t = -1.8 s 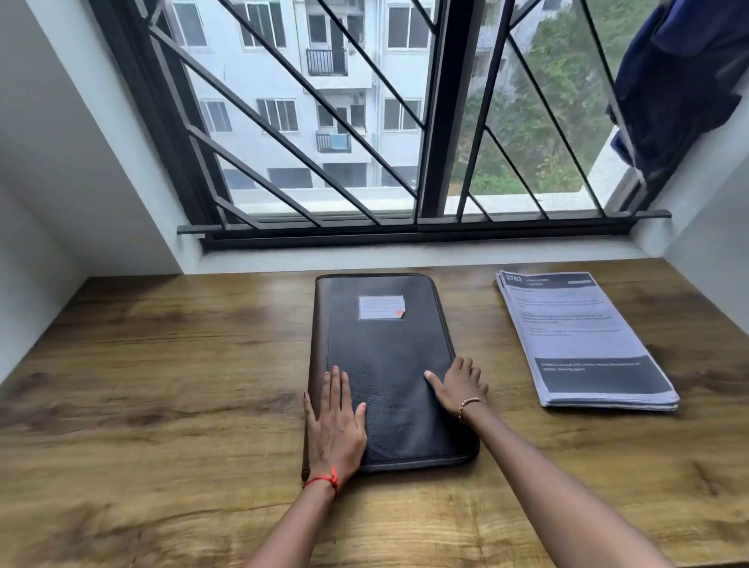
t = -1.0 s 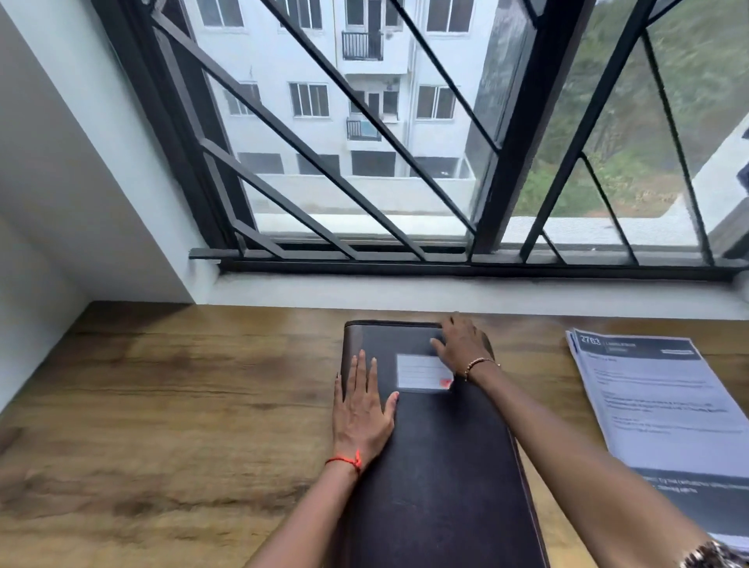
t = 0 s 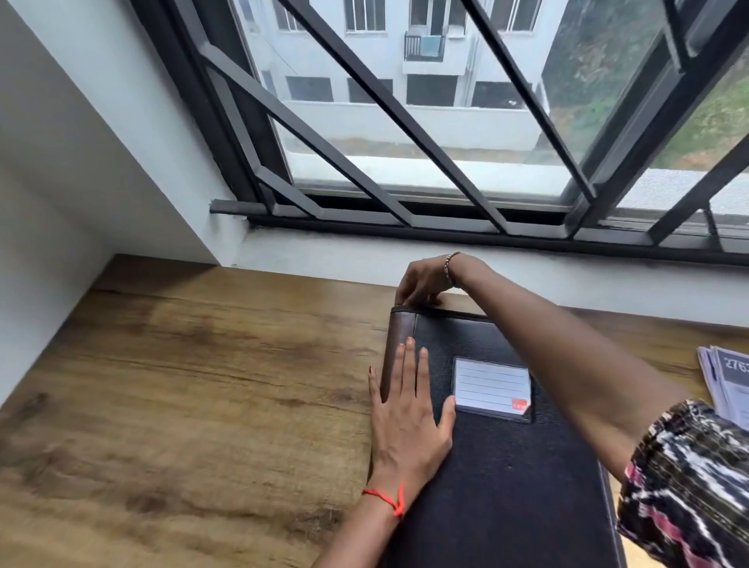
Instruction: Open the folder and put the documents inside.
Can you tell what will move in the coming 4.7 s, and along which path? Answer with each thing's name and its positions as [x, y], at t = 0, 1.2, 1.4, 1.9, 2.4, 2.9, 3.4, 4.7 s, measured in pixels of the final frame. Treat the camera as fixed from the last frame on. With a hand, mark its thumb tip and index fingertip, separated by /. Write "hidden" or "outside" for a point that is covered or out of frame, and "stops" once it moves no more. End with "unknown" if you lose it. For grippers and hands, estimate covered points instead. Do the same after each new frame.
black zippered folder: [491, 451] [491, 458] [490, 459] [491, 463] [491, 470] [491, 492] [486, 505] [495, 517]
left hand: [449, 396]/[419, 351] [449, 397]/[418, 350] [450, 397]/[419, 351] [450, 398]/[419, 352] [450, 399]/[417, 356] [454, 405]/[420, 345] [450, 402]/[421, 358] outside/[422, 552]
right hand: [406, 306]/[397, 312] [525, 322]/[520, 332] [542, 328]/[533, 337] [576, 338]/[562, 340] [585, 379]/[579, 365] [594, 449]/[589, 428] [611, 543]/[606, 528] outside

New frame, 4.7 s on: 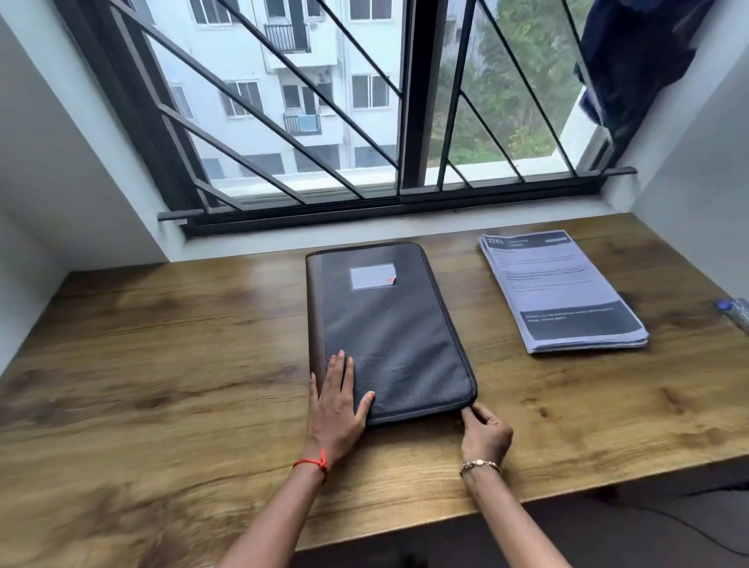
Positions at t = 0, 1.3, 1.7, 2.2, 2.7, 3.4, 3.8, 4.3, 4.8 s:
black zippered folder: [384, 328] [374, 325] [370, 323] [366, 320] [370, 329] [366, 315] [365, 306] [354, 303] [308, 315]
left hand: [372, 392]/[348, 355] [329, 397]/[330, 358] [328, 399]/[328, 358] [349, 403]/[338, 349] [399, 424]/[392, 369] [372, 384]/[382, 331] [344, 357]/[340, 316] [307, 350]/[299, 313] [223, 354]/[220, 347]
right hand: [461, 410]/[467, 404] [350, 420]/[353, 419] [323, 417]/[316, 421] [339, 411]/[340, 434] [473, 357]/[460, 376] [454, 315]/[449, 315] [391, 330]/[393, 323] [360, 368]/[364, 331] [361, 368]/[365, 333]

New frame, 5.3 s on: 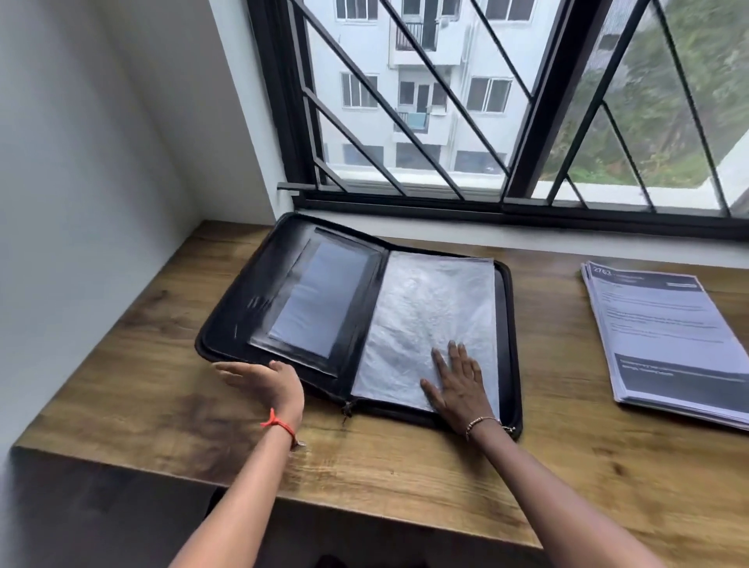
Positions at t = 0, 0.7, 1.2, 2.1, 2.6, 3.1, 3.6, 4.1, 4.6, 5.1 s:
black zippered folder: [365, 324] [379, 373] stops
printed document headed 2763: [669, 340] [669, 340] [669, 340] [669, 340] [669, 340] [669, 340] [669, 340] [683, 353] [697, 344] [620, 327]
left hand: [272, 367]/[219, 369] [421, 399]/[395, 355] [427, 425]/[402, 385] [459, 378]/[438, 343] [536, 366]/[525, 340] [617, 352]/[605, 344] [620, 347]/[599, 332] [626, 345]/[619, 326] [647, 346]/[663, 307] [563, 327]/[565, 292]
right hand: [428, 379]/[437, 345] [460, 421]/[469, 387] [472, 441]/[485, 388] [489, 406]/[500, 395] [588, 397]/[593, 400] [708, 387]/[709, 390] [702, 375]/[718, 358] [712, 369]/[700, 384] [723, 367]/[717, 359] [651, 307]/[674, 324]

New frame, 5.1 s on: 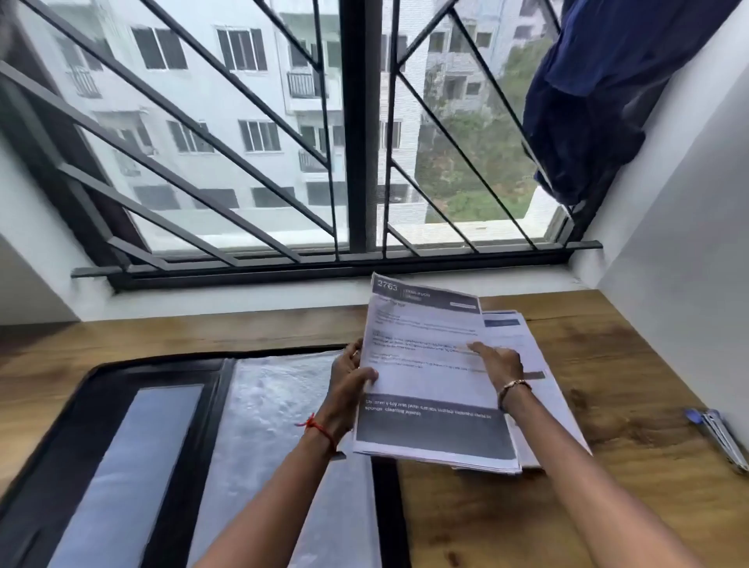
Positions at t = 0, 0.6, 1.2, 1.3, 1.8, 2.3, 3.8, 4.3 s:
printed document headed 2763: [431, 372] [318, 397] [343, 352] [344, 349] [337, 345] [339, 320] [264, 288] [264, 290]
clear plastic sleeve: [287, 463] [287, 463] [287, 463] [287, 463] [287, 463] [297, 458] [290, 437] [291, 436]
left hand: [377, 383]/[382, 344] [262, 409]/[271, 361] [232, 374]/[240, 362] [237, 367]/[243, 356] [247, 361]/[249, 359] [242, 364]/[251, 360] [257, 359]/[259, 361] [319, 343]/[323, 349]
right hand: [467, 342]/[483, 357] [344, 390]/[357, 380] [373, 362]/[385, 335] [374, 359]/[386, 335] [356, 349]/[371, 337] [360, 330]/[371, 311] [295, 284]/[287, 262] [293, 287]/[292, 266]

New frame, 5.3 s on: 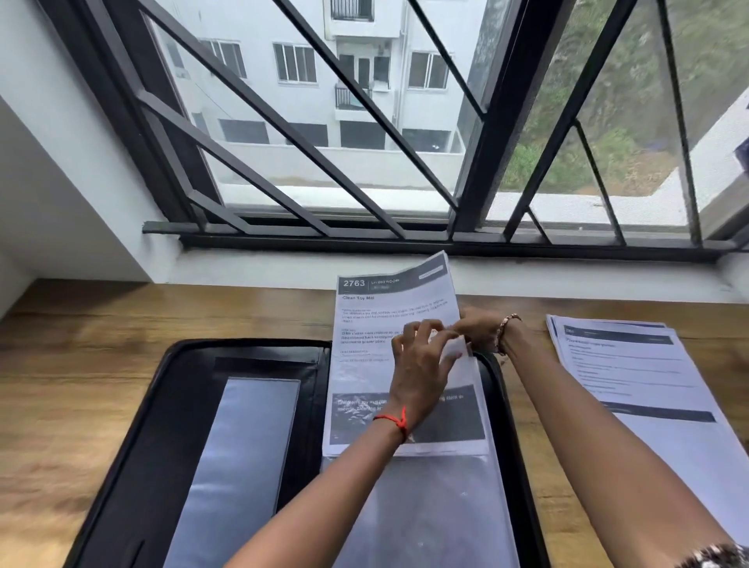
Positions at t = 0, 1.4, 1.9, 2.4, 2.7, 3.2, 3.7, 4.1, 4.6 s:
printed document headed 2763: [400, 357] [409, 389] [410, 452] [413, 495] [416, 499] [414, 516] stops
clear plastic sleeve: [415, 468] [415, 496] stops
left hand: [458, 348]/[454, 335] [424, 413]/[406, 388] [436, 438]/[415, 376] [411, 541]/[386, 453] outside/[390, 473] [367, 517]/[345, 456] [373, 530]/[346, 464] [353, 531]/[338, 462] [361, 515]/[344, 461]
right hand: [438, 342]/[432, 336] [391, 308]/[394, 301] [411, 337]/[399, 340] [414, 370]/[404, 377] [401, 394]/[401, 374] [371, 513]/[383, 440] [473, 529]/[497, 466] outside/[370, 514] outside/[492, 527]

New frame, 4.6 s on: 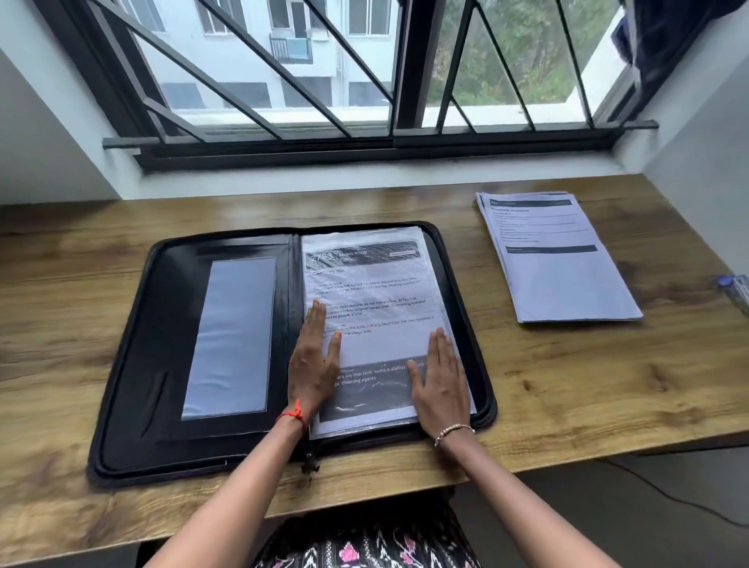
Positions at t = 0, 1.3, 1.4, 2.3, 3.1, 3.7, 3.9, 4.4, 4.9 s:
printed document headed 2763: [377, 328] [351, 324] [334, 327] [236, 347] [226, 325] stops
clear plastic sleeve: [379, 323] [353, 320] [336, 322] [238, 342] [226, 320] stops
left hand: [338, 330]/[321, 298] [307, 305]/[297, 290] [290, 283]/[283, 274] [174, 321]/[151, 297] [350, 270]/[333, 246] [507, 257]/[497, 245] [516, 253]/[505, 243] [507, 255]/[507, 242] [514, 253]/[515, 225]
right hand: [408, 356]/[436, 326] [384, 288]/[397, 296] [349, 275]/[363, 284] [250, 319]/[265, 291] [367, 299]/[371, 278] [564, 272]/[562, 270] [574, 270]/[573, 261] [569, 272]/[580, 250] [569, 273]/[582, 248]

